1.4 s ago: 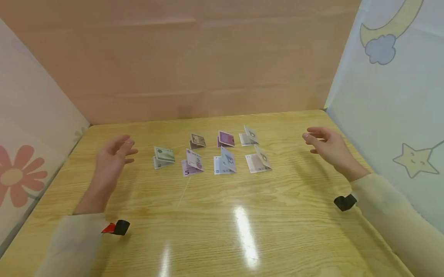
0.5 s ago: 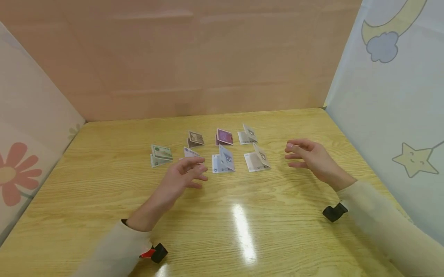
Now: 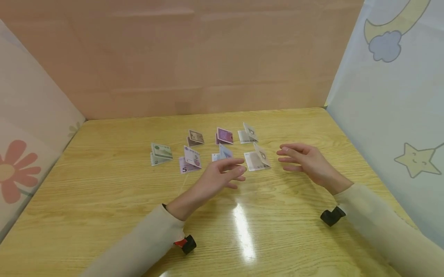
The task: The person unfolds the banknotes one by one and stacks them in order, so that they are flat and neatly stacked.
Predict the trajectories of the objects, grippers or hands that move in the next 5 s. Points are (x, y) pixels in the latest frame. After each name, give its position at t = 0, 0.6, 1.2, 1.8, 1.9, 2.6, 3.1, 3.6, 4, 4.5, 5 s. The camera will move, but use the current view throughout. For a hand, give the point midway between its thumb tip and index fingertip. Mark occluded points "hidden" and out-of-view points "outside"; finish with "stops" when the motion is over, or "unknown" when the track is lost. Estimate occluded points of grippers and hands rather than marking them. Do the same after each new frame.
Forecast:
beige 20 banknote: (257, 159) (257, 159) (261, 158) (259, 158) (259, 159) (257, 158) (257, 158) (259, 159) (261, 160) (252, 169) (240, 185)
left hand: (248, 166) (277, 149) (268, 167) (262, 181) (262, 180) (265, 177) (266, 178) (266, 175) (254, 168) (234, 165) (231, 175)
right hand: (286, 149) (287, 148) (287, 146) (278, 146) (276, 146) (270, 151) (270, 151) (272, 150) (276, 150) (268, 159) (257, 173)

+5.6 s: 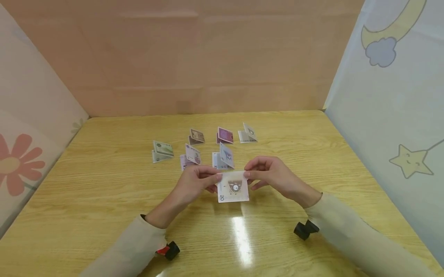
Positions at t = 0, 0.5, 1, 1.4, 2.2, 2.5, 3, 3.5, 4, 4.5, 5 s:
beige 20 banknote: (233, 186) (228, 189) (225, 189) (226, 189) (229, 203) (229, 202) (230, 200) stops
left hand: (225, 178) (219, 180) (216, 180) (208, 179) (212, 196) (212, 198) (213, 197) (213, 194) (213, 192) (223, 178) (225, 171)
right hand: (249, 175) (247, 165) (237, 169) (247, 177) (252, 193) (250, 193) (250, 191) (251, 189) (251, 187) (257, 179) (259, 174)

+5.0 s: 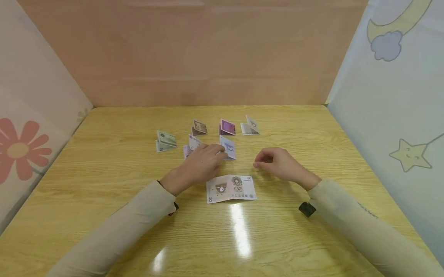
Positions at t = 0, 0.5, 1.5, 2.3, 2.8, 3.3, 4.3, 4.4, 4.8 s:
blue 10 banknote: (228, 148) (225, 151) (225, 152) (225, 152) (230, 149) (232, 154) (228, 166) (227, 168) (224, 169)
left hand: (227, 163) (224, 166) (222, 167) (222, 169) (224, 161) (222, 147) (221, 156) (219, 158) (215, 159)
right hand: (260, 166) (254, 162) (234, 145) (236, 144) (242, 141) (245, 144) (246, 142) (242, 143) (235, 150)

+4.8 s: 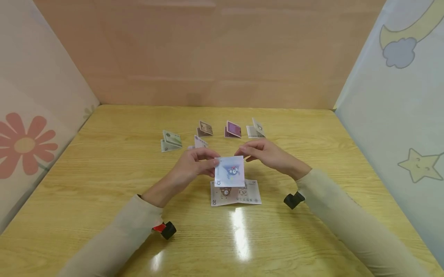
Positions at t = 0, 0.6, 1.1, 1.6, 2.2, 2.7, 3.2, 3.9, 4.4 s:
blue 10 banknote: (230, 172) (236, 181) (236, 189) stops
left hand: (222, 162) (216, 170) (220, 181) (222, 185) (221, 185) (221, 186) (218, 172) (199, 161) (197, 160)
right hand: (242, 153) (256, 173) (253, 179) (253, 182) (252, 181) (253, 182) (255, 173) (250, 167) (239, 160)

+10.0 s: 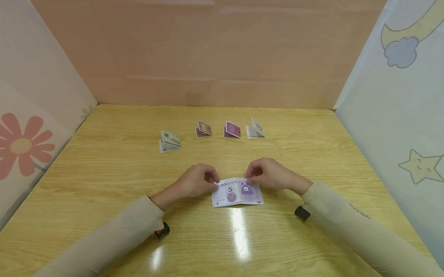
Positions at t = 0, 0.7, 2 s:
left hand: (220, 188) (219, 185) (169, 134)
right hand: (252, 183) (252, 180) (248, 150)

